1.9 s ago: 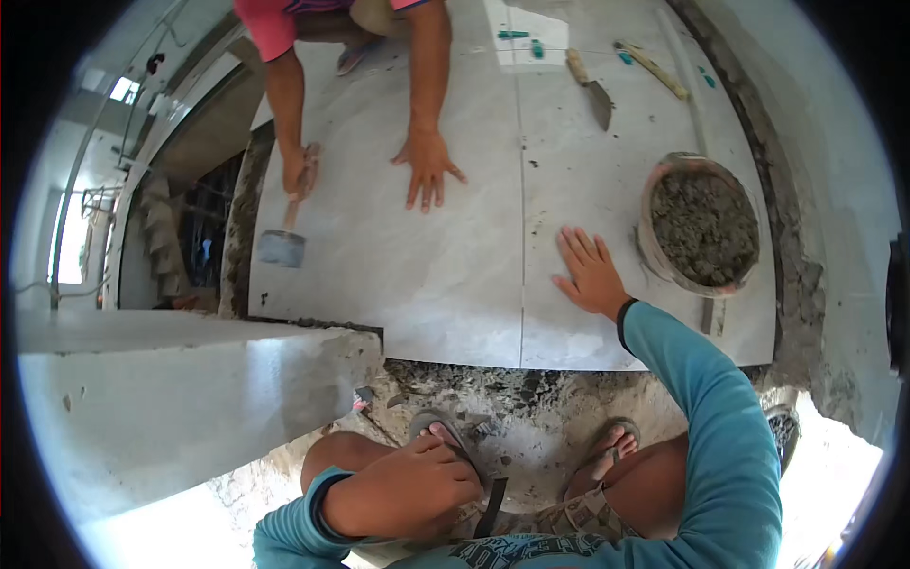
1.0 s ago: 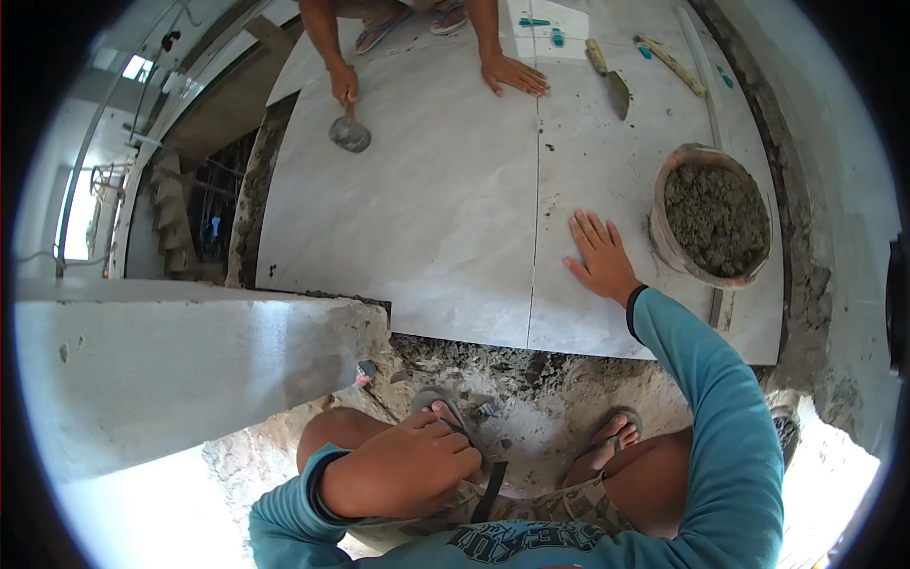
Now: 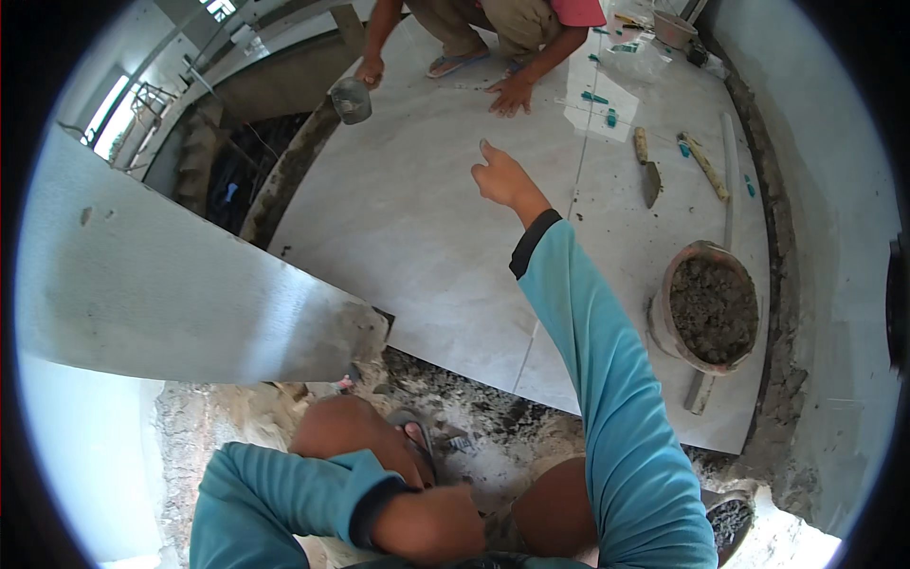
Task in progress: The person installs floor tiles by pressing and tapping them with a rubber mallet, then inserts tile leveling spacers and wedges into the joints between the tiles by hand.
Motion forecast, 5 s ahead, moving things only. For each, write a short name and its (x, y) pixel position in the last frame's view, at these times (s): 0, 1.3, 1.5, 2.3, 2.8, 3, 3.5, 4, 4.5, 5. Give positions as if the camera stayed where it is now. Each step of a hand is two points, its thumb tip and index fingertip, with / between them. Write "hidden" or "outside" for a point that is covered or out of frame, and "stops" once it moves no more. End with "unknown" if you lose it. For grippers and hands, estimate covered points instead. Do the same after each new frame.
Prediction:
left hand: (446, 551)/(448, 539) (453, 549)/(461, 540) (447, 529)/(455, 518) (456, 529)/(463, 518) (448, 530)/(459, 518) (444, 529)/(459, 516) (439, 528)/(465, 512) (442, 529)/(462, 514) (443, 521)/(457, 504) (459, 516)/(475, 494)
right hand: (476, 166)/(483, 143) (568, 325)/(562, 290) (564, 325)/(560, 288) unknown

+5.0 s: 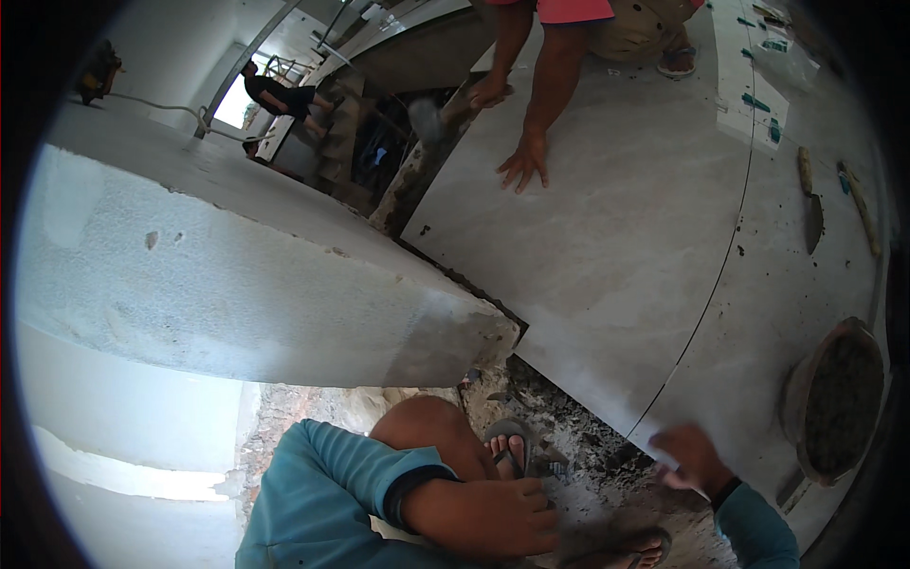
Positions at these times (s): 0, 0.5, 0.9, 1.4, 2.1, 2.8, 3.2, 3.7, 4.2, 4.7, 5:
left hand: (519, 552)/(545, 537) (536, 544)/(563, 528) (546, 533)/(574, 517) (530, 521)/(568, 509) (506, 545)/(533, 525) (517, 541)/(541, 522) (523, 535)/(548, 515) (521, 536)/(545, 518) stops
right hand: (658, 469)/(654, 443) (697, 367)/(715, 323) (698, 369)/(716, 324) (692, 368)/(713, 325) (682, 351)/(698, 310) (695, 358)/(690, 326) (693, 363)/(683, 332) (694, 365)/(687, 336) unknown

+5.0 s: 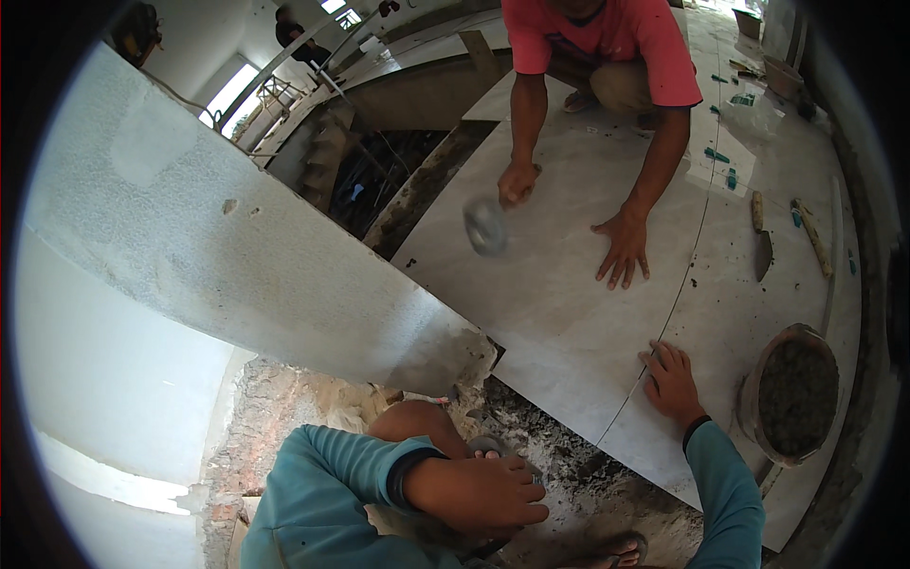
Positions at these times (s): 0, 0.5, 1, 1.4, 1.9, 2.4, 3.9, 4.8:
left hand: (507, 532)/(528, 513) (511, 535)/(529, 515) (504, 527)/(523, 506) (488, 534)/(512, 515) (476, 527)/(517, 505) (485, 525)/(525, 496) (507, 523)/(524, 501) (507, 523)/(524, 500)

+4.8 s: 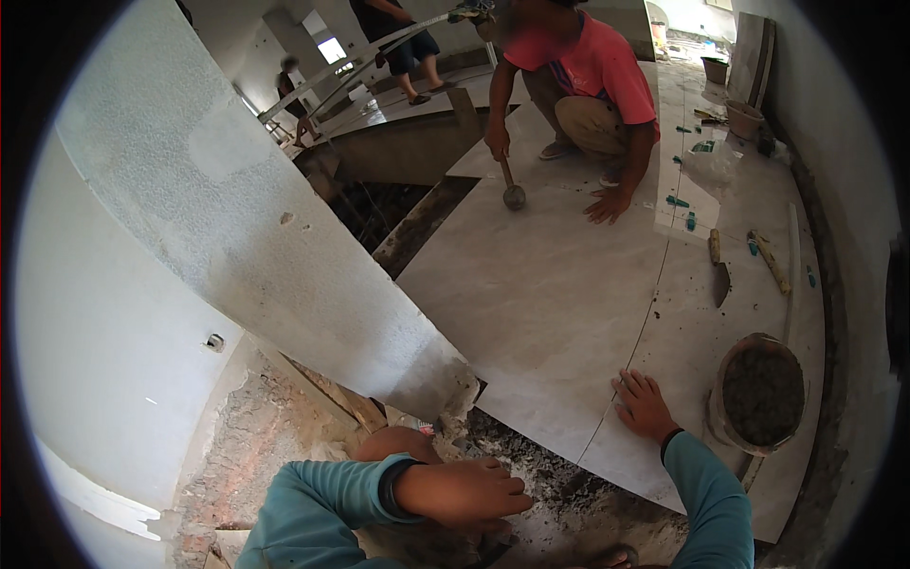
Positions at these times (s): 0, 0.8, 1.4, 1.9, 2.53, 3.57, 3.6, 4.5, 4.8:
left hand: (503, 529)/(517, 507) (497, 528)/(519, 507) (494, 527)/(518, 506) (496, 527)/(523, 504) (498, 518)/(519, 495) (491, 523)/(519, 499) (490, 523)/(518, 499) (489, 530)/(511, 506) (484, 528)/(508, 506)

